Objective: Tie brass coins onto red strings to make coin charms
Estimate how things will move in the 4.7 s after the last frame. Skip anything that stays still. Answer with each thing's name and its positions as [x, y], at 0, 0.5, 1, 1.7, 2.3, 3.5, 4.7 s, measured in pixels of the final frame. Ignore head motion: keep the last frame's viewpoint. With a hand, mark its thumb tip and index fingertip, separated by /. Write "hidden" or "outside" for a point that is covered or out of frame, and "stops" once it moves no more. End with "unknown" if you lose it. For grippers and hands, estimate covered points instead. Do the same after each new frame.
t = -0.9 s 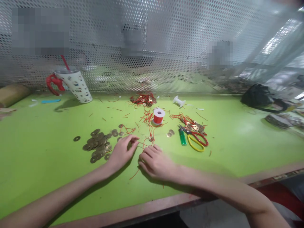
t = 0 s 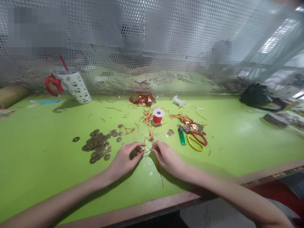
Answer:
left hand: [144, 153]/[146, 148] [148, 148]/[148, 149] [149, 148]/[149, 151] [150, 140]/[147, 144] [147, 127]/[146, 127] [141, 140]/[141, 146] [155, 143]/[151, 147]
right hand: [153, 150]/[152, 152] [152, 150]/[148, 150] [152, 150]/[149, 151] [152, 151]/[149, 150] [149, 160]/[147, 160] [158, 131]/[158, 133] [157, 146]/[158, 146]

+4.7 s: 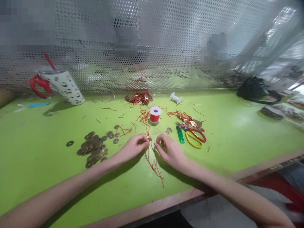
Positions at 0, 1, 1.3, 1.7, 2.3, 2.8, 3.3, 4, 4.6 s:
left hand: [153, 143]/[149, 147] [150, 147]/[156, 147] [151, 146]/[153, 145] [148, 145]/[151, 143] [146, 146]/[150, 144] [146, 147]/[147, 145] [138, 145]/[136, 150] [153, 160]/[154, 157] [152, 143]/[150, 138]
right hand: [156, 145]/[156, 145] [154, 146]/[154, 148] [156, 140]/[156, 143] [148, 149]/[152, 154] [148, 141]/[151, 148] [147, 142]/[152, 148] [147, 143]/[150, 150] stops

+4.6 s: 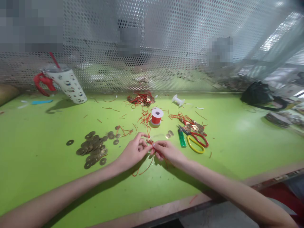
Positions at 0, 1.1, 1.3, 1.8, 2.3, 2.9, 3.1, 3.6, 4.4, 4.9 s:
left hand: [152, 145]/[150, 140] [152, 149]/[150, 151] [153, 150]/[151, 151] [150, 149]/[151, 149] [149, 148]/[150, 147] [148, 148]/[151, 146] [149, 149]/[153, 147] [148, 147]/[151, 147] [148, 150]/[151, 145] [143, 146]/[142, 149]
right hand: [150, 145]/[151, 152] [155, 150]/[153, 152] [155, 149]/[154, 153] [157, 151]/[156, 155] [153, 140]/[152, 142] [152, 144]/[151, 147] [153, 145]/[153, 149] [155, 144]/[154, 146] [156, 139]/[160, 142] [161, 144]/[166, 148]

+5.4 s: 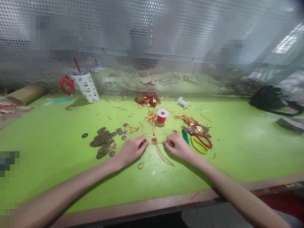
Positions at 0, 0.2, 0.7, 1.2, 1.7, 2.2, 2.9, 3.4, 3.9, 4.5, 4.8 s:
left hand: [147, 142]/[146, 146] [148, 142]/[146, 145] [145, 143]/[143, 146] [158, 145]/[155, 153] [159, 142]/[152, 152] [158, 140]/[151, 148] [155, 140]/[151, 148] [155, 136]/[150, 146] [150, 135]/[149, 144] [156, 141]/[148, 150] [156, 142]/[151, 151]
right hand: [165, 143]/[173, 146] [165, 142]/[173, 146] [167, 143]/[173, 147] [160, 151]/[161, 154] [156, 154]/[155, 158] [154, 156]/[152, 158] [161, 136]/[159, 136] [154, 137]/[148, 133] [159, 136]/[152, 129] [158, 145]/[156, 142] [156, 143]/[156, 146]

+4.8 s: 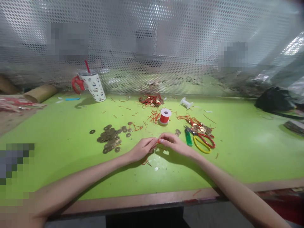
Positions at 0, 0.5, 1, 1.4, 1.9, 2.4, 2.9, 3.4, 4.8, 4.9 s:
brass coin charm on red string: [159, 142] [158, 142] [162, 140] [164, 141] [165, 137] [165, 137] [164, 139] [161, 137] stops
left hand: [158, 140]/[153, 148] [157, 140]/[153, 149] [154, 136]/[149, 145] [156, 138]/[151, 147] [153, 131]/[155, 127] [158, 138]/[159, 136] [158, 137]/[156, 140] [155, 133]/[152, 137] [160, 145]/[159, 148] [160, 146]/[159, 149]
right hand: [159, 140]/[158, 143] [157, 142]/[159, 147] [159, 144]/[156, 141] [157, 142]/[158, 145] [160, 136]/[159, 139] [159, 137]/[158, 140] [159, 138]/[159, 142] [159, 137]/[161, 141] [161, 132]/[161, 137] [161, 132]/[161, 136]

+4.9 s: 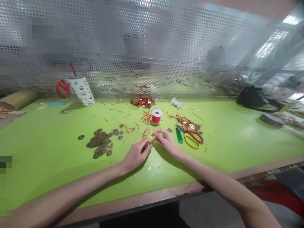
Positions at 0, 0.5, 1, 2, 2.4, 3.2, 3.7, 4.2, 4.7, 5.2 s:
brass coin charm on red string: [154, 138] [155, 137] [152, 137] [153, 143] [154, 145] [153, 147] [152, 148] [154, 144] [156, 140] [154, 138]
smartphone: [3, 165] [3, 165] [3, 165] [3, 165] [3, 165] [95, 130] [118, 122] [122, 120] stops
left hand: [153, 146]/[152, 149] [153, 147]/[153, 150] [152, 141]/[152, 137] [154, 145]/[155, 147] unknown
right hand: [153, 133]/[154, 137] [154, 131]/[155, 135] [153, 136]/[152, 138] [152, 138]/[152, 141] [153, 139]/[154, 143] [154, 140]/[154, 145] [153, 141]/[154, 146] [154, 138]/[154, 142] [155, 133]/[155, 137] [154, 134]/[154, 138]

